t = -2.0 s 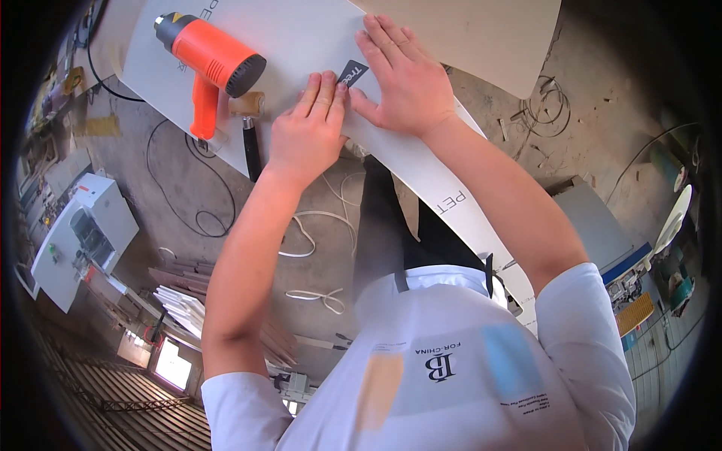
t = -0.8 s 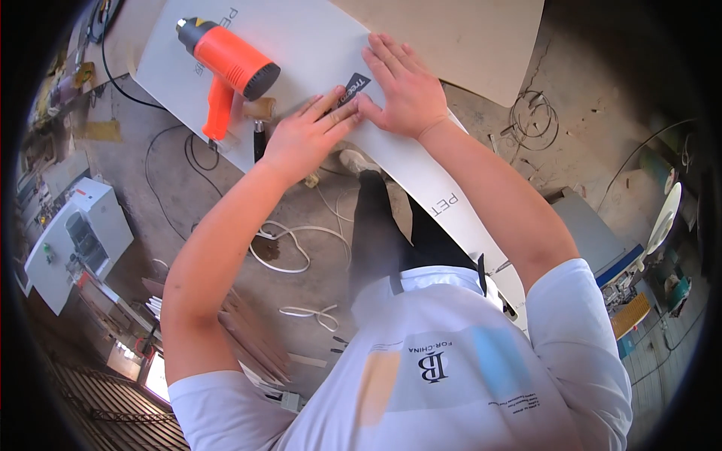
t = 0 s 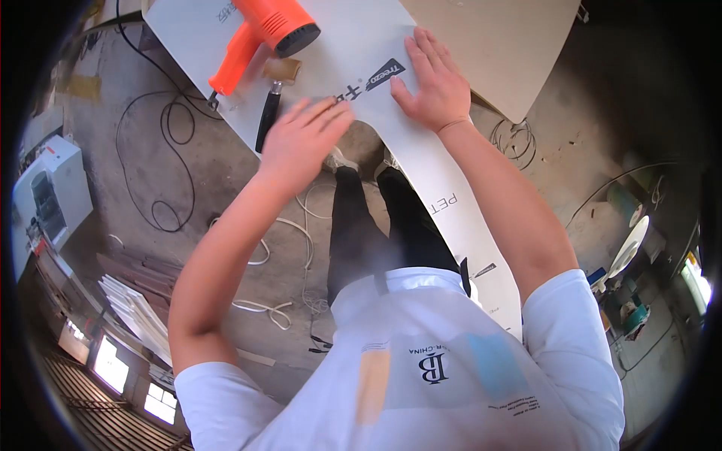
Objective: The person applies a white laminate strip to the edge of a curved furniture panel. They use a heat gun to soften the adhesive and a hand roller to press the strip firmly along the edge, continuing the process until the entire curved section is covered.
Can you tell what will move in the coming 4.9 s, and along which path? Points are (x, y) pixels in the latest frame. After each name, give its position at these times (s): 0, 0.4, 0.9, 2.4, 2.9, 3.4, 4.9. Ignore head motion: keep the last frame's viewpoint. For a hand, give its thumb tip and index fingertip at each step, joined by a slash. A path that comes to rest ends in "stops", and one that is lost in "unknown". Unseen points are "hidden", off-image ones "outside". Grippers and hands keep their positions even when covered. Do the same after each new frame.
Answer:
hand roller with black handle: (274, 96) (289, 112) (373, 145) (337, 166) (366, 146) (365, 154) (352, 152)
left hand: (327, 130)/(346, 110) (306, 130)/(297, 124) (388, 157)/(384, 166) (367, 159)/(361, 173) (382, 159)/(376, 167) (376, 158)/(374, 167) (366, 160)/(363, 167)
right hand: (396, 76)/(410, 39) (404, 70)/(414, 34) (400, 66)/(412, 29) (413, 75)/(424, 37) (408, 68)/(418, 33) (407, 74)/(419, 32) (407, 74)/(419, 35)

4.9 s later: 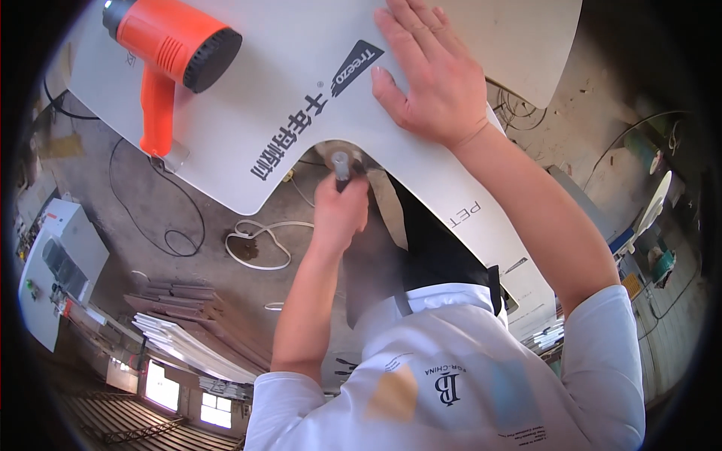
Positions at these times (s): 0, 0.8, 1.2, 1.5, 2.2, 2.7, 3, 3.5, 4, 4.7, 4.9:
hand roller with black handle: (342, 176) (283, 91) (277, 19) stops
left hand: (361, 179)/(360, 190) (291, 127)/(271, 104) (318, 139)/(317, 107) (288, 109)/(274, 76) (307, 130)/(302, 70) (326, 128)/(331, 71) (336, 129)/(339, 70) (325, 116)/(363, 82) (338, 122)/(355, 84) (346, 108)/(348, 98) (341, 111)/(350, 97)
right hand: (389, 69)/(394, 9) (401, 41)/outside (400, 37)/outside (392, 44)/(395, 0) (385, 54)/(389, 7) (385, 54)/(391, 5) (382, 55)/(390, 6) (390, 54)/(394, 6) (378, 57)/(386, 5) (370, 51)/(377, 2) (375, 50)/(381, 6)

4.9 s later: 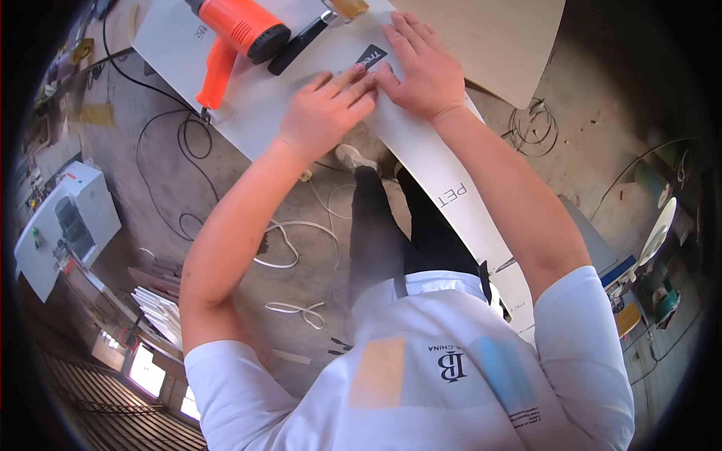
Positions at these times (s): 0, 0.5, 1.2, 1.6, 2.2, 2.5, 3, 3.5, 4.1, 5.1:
orange heat gun: (235, 25) (235, 25) (236, 24) (185, 143) (346, 248) (414, 273) (442, 309) (460, 297) (461, 299) (456, 296)
hand roller with black handle: (317, 28) (317, 28) (317, 28) (335, 44) (445, 315) (472, 338) (539, 321) stops
left hand: (355, 104)/(363, 94) (363, 107)/(371, 94) (236, 70)/(204, 51) (219, 179)/(209, 156) (349, 267)/(346, 246) (399, 287)/(404, 277) (431, 318)/(436, 309) (447, 308)/(447, 306) (450, 309)/(452, 303) (447, 298)/(448, 293)
right hand: (384, 61)/(390, 28) (383, 58)/(387, 26) (377, 46)/(376, 16) (317, 44)/(341, 37) (431, 312)/(450, 308) (466, 331)/(474, 334) (538, 316)/(542, 317) stops

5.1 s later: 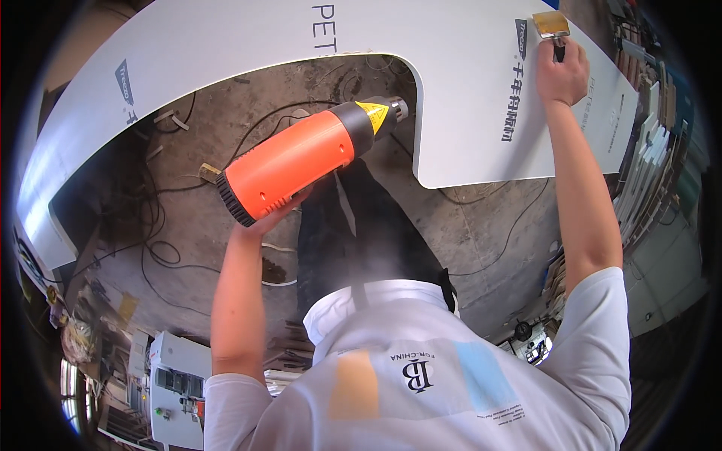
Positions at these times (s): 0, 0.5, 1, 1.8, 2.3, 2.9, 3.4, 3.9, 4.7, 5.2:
orange heat gun: (305, 156) (304, 158) (300, 161) (301, 152) (305, 162) (279, 145) (279, 151) (281, 155) (281, 153) (291, 155)
left hand: (301, 172)/(300, 163) (306, 180)/(301, 170) (291, 179)/(289, 155) (294, 170)/(293, 157) (279, 178)/(292, 154) (303, 179)/(300, 165) (291, 182)/(295, 161) (296, 183)/(292, 161) (309, 190)/(301, 164) (309, 188)/(300, 164)

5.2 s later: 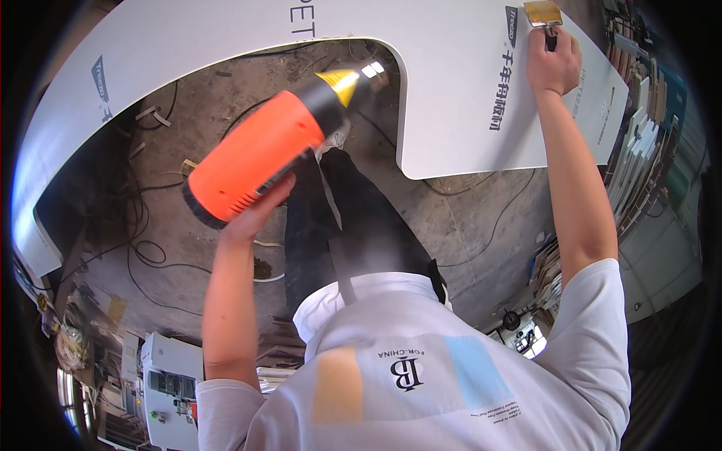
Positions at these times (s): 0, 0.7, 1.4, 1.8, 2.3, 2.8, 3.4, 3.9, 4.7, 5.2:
orange heat gun: (271, 147) (287, 157) (263, 144) (290, 159) (281, 154) (183, 184) (95, 76) (77, 79) (72, 87) (72, 87)
hand roller with black handle: (551, 37) (552, 38) (552, 36) (552, 36) (553, 39) (546, 38) (542, 48) (546, 43) (358, 113) (349, 116)
left hand: (290, 180)/(280, 156) (293, 181)/(285, 157) (294, 179)/(286, 160) (292, 180)/(285, 162) (300, 188)/(292, 165) (242, 219)/(210, 178) (109, 122)/(80, 104) (99, 149)/(65, 141) (372, 145)/(367, 138) (354, 145)/(351, 143)
right hand: (537, 29)/(552, 26) (537, 30)/(552, 26) (537, 29)/(552, 25) (538, 29)/(552, 25) (539, 30)/(553, 26) (537, 33)/(549, 30) (534, 41)/(546, 37) (538, 38)/(548, 36) outside outside

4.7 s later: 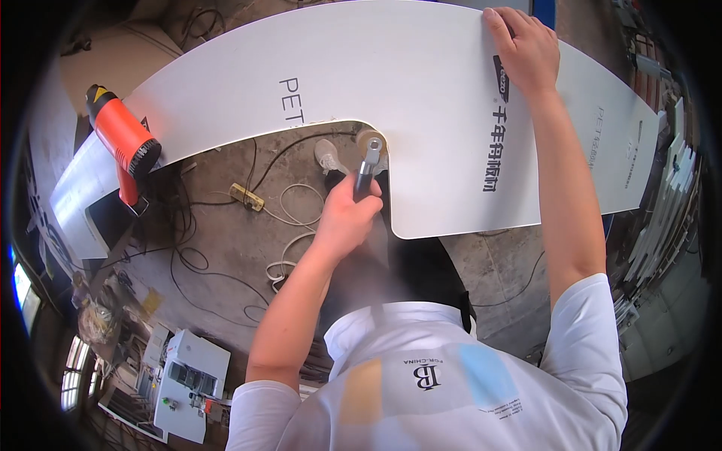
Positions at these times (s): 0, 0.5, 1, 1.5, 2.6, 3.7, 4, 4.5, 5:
hand roller with black handle: (365, 171) (360, 172) (364, 165) (362, 171) (377, 154) (346, 208) (430, 214) (534, 51) (528, 46)
left hand: (378, 201)/(373, 195) (363, 199)/(362, 197) (370, 195)/(368, 194) (361, 197)/(359, 197) (381, 180)/(381, 179) (352, 235)/(350, 226) (424, 248)/(409, 207) (365, 146)/(372, 126) (385, 192)/(382, 157)
right hand: (496, 16)/(500, 17) (491, 12)/(497, 21) (490, 10)/(496, 19) (489, 10)/(496, 19) (495, 9)/(505, 22) (497, 19)/(499, 13) (434, 231)/(435, 191) (528, 32)/(526, 39) (526, 30)/(526, 41)

